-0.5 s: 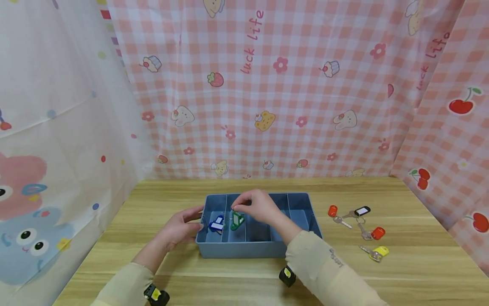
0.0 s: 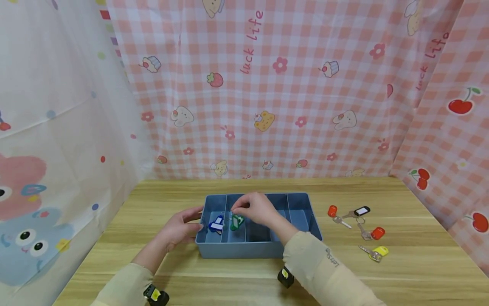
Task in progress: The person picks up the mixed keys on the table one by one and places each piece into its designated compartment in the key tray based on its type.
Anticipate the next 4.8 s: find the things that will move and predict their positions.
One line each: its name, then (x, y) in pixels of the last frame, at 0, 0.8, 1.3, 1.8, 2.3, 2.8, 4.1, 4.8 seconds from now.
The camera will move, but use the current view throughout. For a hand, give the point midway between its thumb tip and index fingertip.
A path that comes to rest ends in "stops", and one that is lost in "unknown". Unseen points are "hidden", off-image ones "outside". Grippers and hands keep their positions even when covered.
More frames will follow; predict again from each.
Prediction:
right hand: (232, 209) (232, 202) (237, 202) (247, 205) (264, 207) (287, 208) (346, 218) (363, 229)

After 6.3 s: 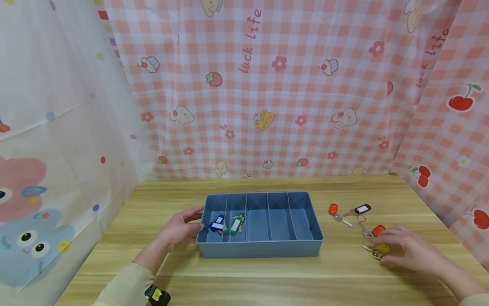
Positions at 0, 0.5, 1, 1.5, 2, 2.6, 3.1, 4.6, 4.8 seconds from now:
key with yellow tag: (377, 251) (377, 251) (377, 251) (371, 249) (362, 245) (357, 243) (347, 237) (319, 205) (312, 203)
right hand: (367, 248) (366, 250) (367, 252) (366, 251) (359, 244) (354, 232) (345, 224) (317, 194) (311, 191)

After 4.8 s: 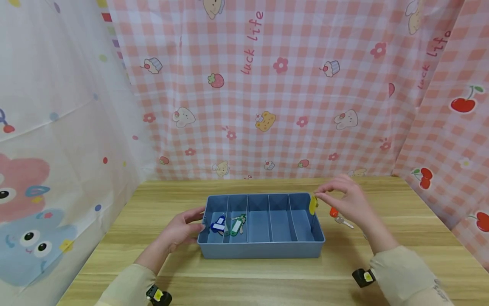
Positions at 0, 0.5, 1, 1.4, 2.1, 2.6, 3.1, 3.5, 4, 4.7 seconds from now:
key with yellow tag: (313, 204) (298, 200) (281, 199) (270, 202) (263, 207) (262, 211) (261, 214) (254, 222) stops
right hand: (312, 193) (297, 188) (279, 187) (268, 190) (260, 195) (258, 199) (257, 200) (255, 198) (258, 200) (272, 202)

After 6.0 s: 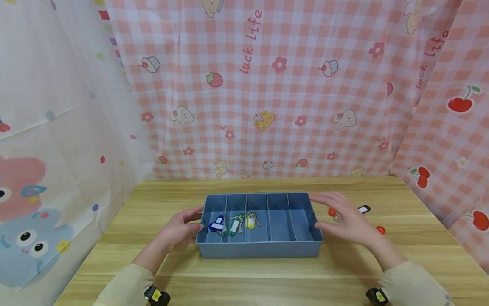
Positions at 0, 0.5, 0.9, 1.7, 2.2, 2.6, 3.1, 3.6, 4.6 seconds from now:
right hand: (309, 209) (327, 208) (338, 210) (354, 219) (357, 224) (359, 228) stops

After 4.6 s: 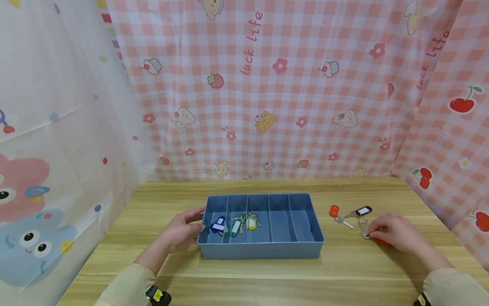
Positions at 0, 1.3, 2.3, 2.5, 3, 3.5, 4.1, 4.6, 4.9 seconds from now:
key with red tag: (377, 239) (369, 228) (347, 223) (341, 219) (327, 207) (312, 203) (298, 202) (289, 201) (287, 203)
right hand: (362, 231) (359, 219) (340, 214) (335, 210) (323, 198) (306, 193) (291, 189) (282, 189) (279, 191)

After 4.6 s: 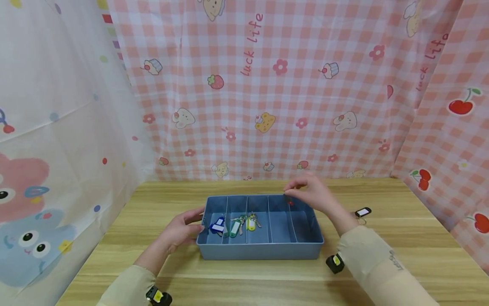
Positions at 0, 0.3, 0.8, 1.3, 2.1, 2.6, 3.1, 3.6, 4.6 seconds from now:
key with red tag: (289, 202) (286, 204) (285, 205) (283, 208) (281, 232) stops
right hand: (282, 190) (278, 191) (276, 194) (275, 196) (275, 196) (288, 196) (302, 197) (312, 199) (325, 203)

